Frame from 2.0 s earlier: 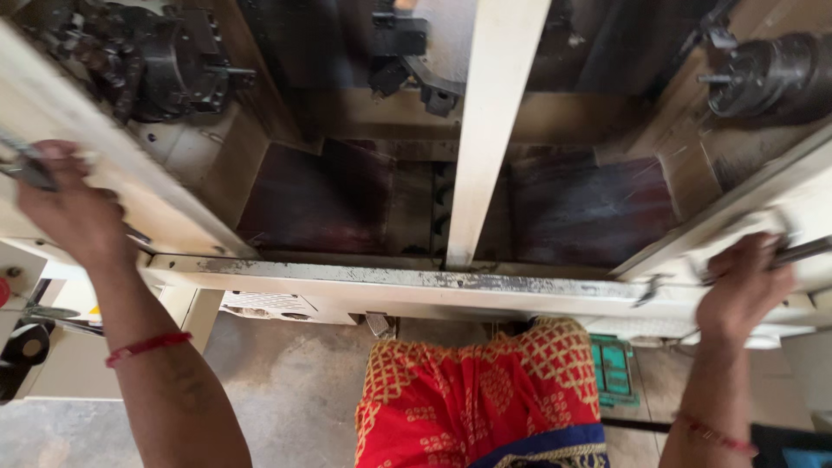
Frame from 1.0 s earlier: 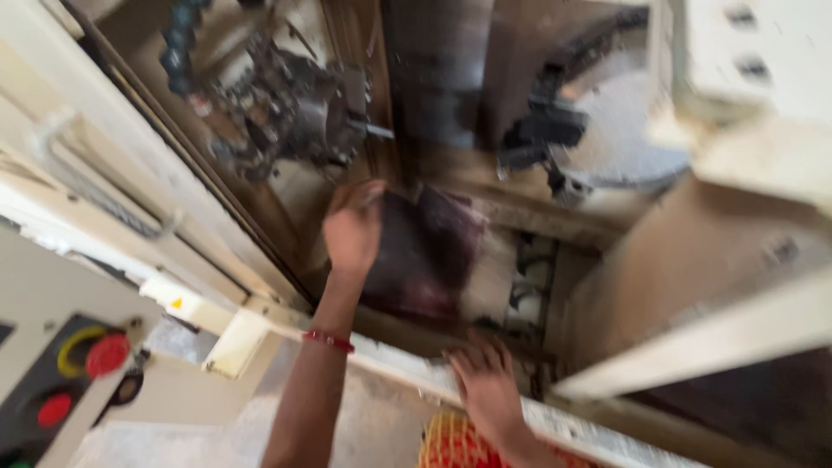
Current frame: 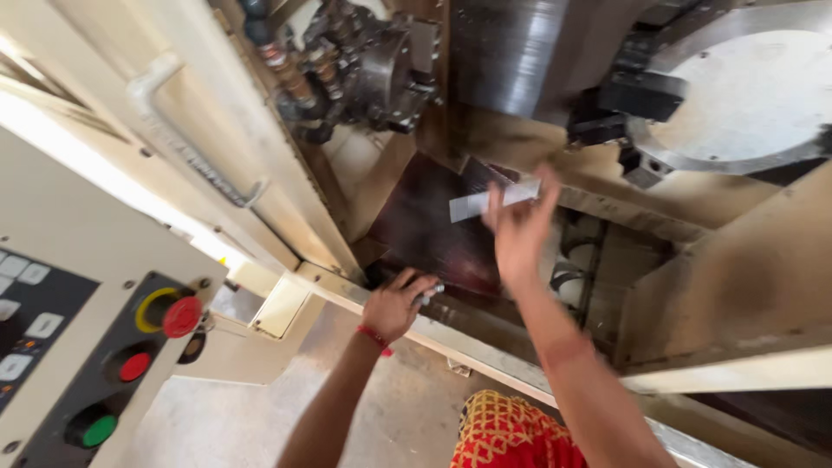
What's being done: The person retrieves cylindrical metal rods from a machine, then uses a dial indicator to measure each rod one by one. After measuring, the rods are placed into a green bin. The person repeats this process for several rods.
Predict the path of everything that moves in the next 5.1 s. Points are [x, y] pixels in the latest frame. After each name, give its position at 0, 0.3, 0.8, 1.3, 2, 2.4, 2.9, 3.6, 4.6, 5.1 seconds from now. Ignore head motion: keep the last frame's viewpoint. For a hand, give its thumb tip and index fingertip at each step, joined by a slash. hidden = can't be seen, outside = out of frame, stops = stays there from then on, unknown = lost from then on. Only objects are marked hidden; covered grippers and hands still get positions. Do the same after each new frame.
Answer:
machined steel rod: [429, 291] [425, 294] [427, 291] [429, 291] [425, 284] [419, 283] outside outside outside outside
steel rod blank: [494, 199] [467, 99] [449, 88] [432, 85] [429, 82] [439, 107] [439, 107] [439, 107] [439, 107] hidden
left hand: [419, 302]/[435, 282] [416, 306]/[433, 280] [419, 300]/[430, 274] [424, 298]/[429, 274] [418, 301]/[425, 274] [420, 288]/[417, 271] outside outside outside/[736, 467] outside/[716, 462]
right hand: [495, 201]/[532, 176] [497, 101]/[510, 96] [449, 87]/[486, 73] [434, 78]/[456, 75] [422, 90]/[463, 76] [435, 246]/[460, 204] outside outside outside outside

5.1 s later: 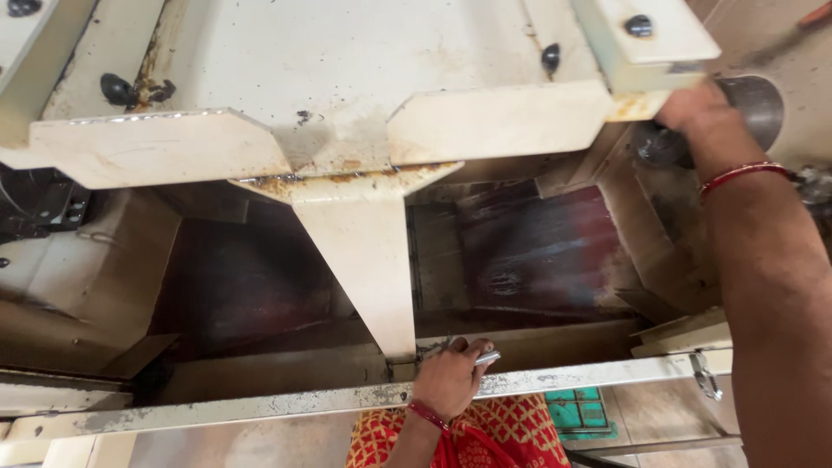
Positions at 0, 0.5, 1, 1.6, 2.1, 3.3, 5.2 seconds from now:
cream sliding machine door with windows: [689, 334] [689, 334] [689, 334] [689, 334] [689, 334] hidden [500, 329]
machined steel rod: [484, 358] [482, 359] [481, 359] [481, 363] [480, 352] [484, 357] outside
left hand: [483, 362]/[484, 347] [485, 359]/[482, 346] [481, 364]/[483, 346] [479, 366]/[482, 348] [477, 359]/[482, 339] [485, 357]/[483, 343] outside
right hand: [638, 89]/[645, 66] [629, 119]/[625, 98] [663, 149]/[619, 126] [697, 134]/[626, 122] [600, 146]/[584, 148] [517, 96]/[519, 96] [485, 306]/[494, 297]

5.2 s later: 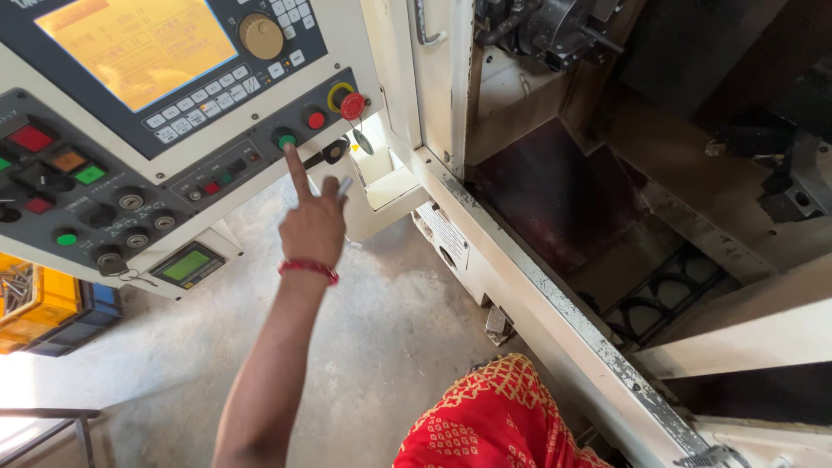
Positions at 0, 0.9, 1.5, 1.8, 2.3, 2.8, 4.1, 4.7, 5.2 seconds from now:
cream sliding machine door with handle: [429, 72] [452, 15] [548, 63] [646, 119] outside outside hidden hidden hidden
cream sliding machine door with windows: [774, 445] outside outside outside outside outside stops
machined steel rod: [342, 189] [453, 22] [597, 157] [701, 263] outside outside outside outside outside
machined steel rod: hidden outside outside [810, 389] outside outside outside outside outside
left hand: [343, 200]/[335, 189] [482, 12]/[472, 18] [628, 168]/[618, 178] [727, 290]/[725, 288] outside outside outside outside outside
right hand: [800, 414]/[813, 420] outside outside [792, 374]/outside outside outside outside outside outside

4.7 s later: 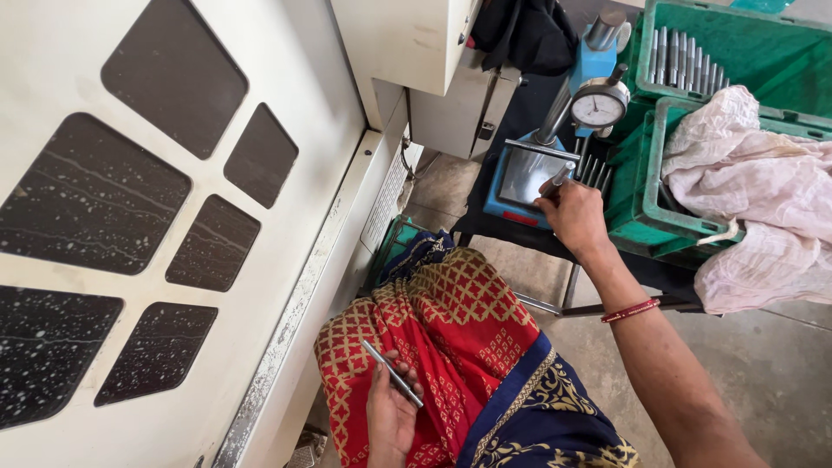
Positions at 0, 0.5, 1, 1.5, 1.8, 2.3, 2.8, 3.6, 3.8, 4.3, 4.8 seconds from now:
machined steel rod: [391, 373] [387, 373] [385, 375] [383, 377] [382, 378] [391, 356] [421, 330] [395, 346] [391, 348] stops
machined steel rod: [558, 179] [560, 172] [559, 152] [554, 152] [554, 149] [491, 245] [431, 299] [555, 171] [557, 166] [564, 150] [565, 146]
left hand: [378, 365]/[395, 354] [374, 365]/[390, 353] [371, 366]/[388, 355] [368, 369]/[384, 357] [368, 370]/[384, 359] [379, 350]/[395, 336] [419, 316]/[429, 300] [391, 331]/[401, 320] [387, 332]/[396, 321] stops
right hand: [538, 201]/[545, 194] [540, 192]/[552, 187] [539, 174]/[550, 171] [536, 172]/[547, 169] [534, 173]/[547, 168] [492, 252]/[485, 241] [444, 325]/[440, 318] [537, 191]/[548, 182] [540, 186]/[550, 178] [544, 172]/[554, 165] [544, 170]/[554, 164]

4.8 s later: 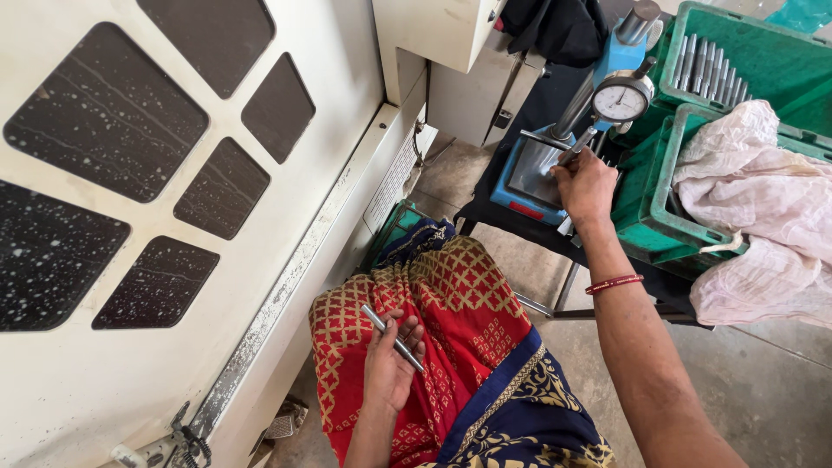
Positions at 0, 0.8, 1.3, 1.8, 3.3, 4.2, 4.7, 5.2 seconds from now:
machined steel rod: [393, 338] [400, 333] [471, 279] [578, 241] [433, 315] [419, 338] [401, 362] [402, 371]
machined steel rod: [577, 146] [635, 194] [484, 285] [588, 236] [455, 297] [430, 336] [409, 344] [423, 351]
flat metal snap gauge: [568, 229] [568, 229] [568, 229] [568, 229] [422, 321] [404, 360] [415, 362] [408, 366]
left hand: [389, 323]/[398, 313] [396, 319]/[409, 311] [479, 286]/[492, 272] [495, 307]/[514, 304] [409, 303]/[422, 303] [377, 340]/[400, 342] [388, 339]/[409, 347] [377, 346]/[402, 357]
right hand: [554, 169]/[565, 163] [625, 183]/[612, 185] [484, 313]/[482, 285] [593, 256]/[593, 230] [452, 321]/[444, 312] [422, 354]/[418, 341] [417, 367]/[421, 344] [419, 379]/[427, 376]

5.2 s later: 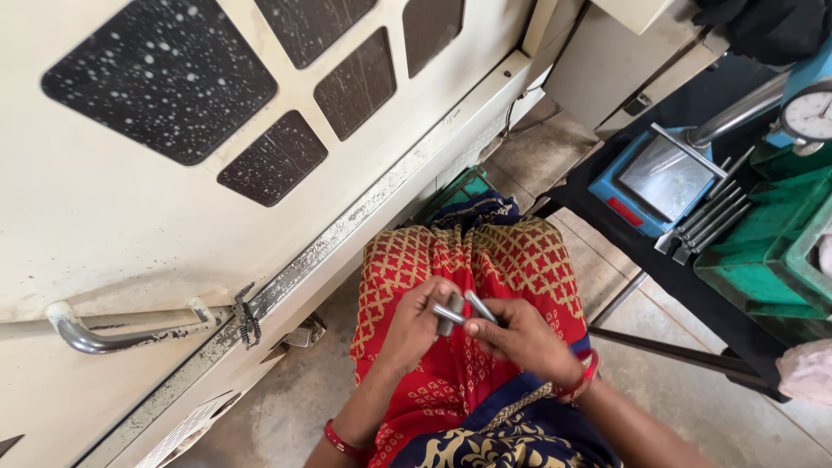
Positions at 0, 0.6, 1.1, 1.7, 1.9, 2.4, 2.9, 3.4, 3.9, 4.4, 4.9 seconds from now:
machined steel rod: [452, 316] [464, 327] [448, 313] [442, 312] [451, 321] [467, 287] [460, 286] [487, 313] [485, 302] [474, 299] [485, 299]
machined steel rod: [481, 308] [479, 320] [471, 307] [471, 302] [472, 308] [489, 280] [471, 290] [498, 316] [497, 303] [489, 298] [499, 299]
flat metal snap gauge: [449, 316] [454, 321] [446, 310] [446, 313] [456, 312] [451, 286] [504, 307] [576, 264] [685, 183] stops
left hand: [442, 282]/[458, 304] [454, 285]/[463, 310] [440, 285]/[458, 300] [444, 279]/[460, 302] [451, 283]/[457, 306] [433, 280]/[444, 272] [473, 291]/[484, 284] [493, 286]/[506, 278] [480, 280]/[500, 265] [469, 283]/[490, 247] [478, 285]/[499, 249]
right hand: [467, 330]/[473, 332] [464, 341]/[476, 335] [469, 322]/[468, 321] [461, 320]/[460, 320] [449, 336]/[458, 328] [472, 303]/[480, 285] [485, 308]/[486, 275] [577, 274]/[572, 265] [657, 201]/[668, 187] [495, 311]/[497, 290] [497, 311]/[492, 300]

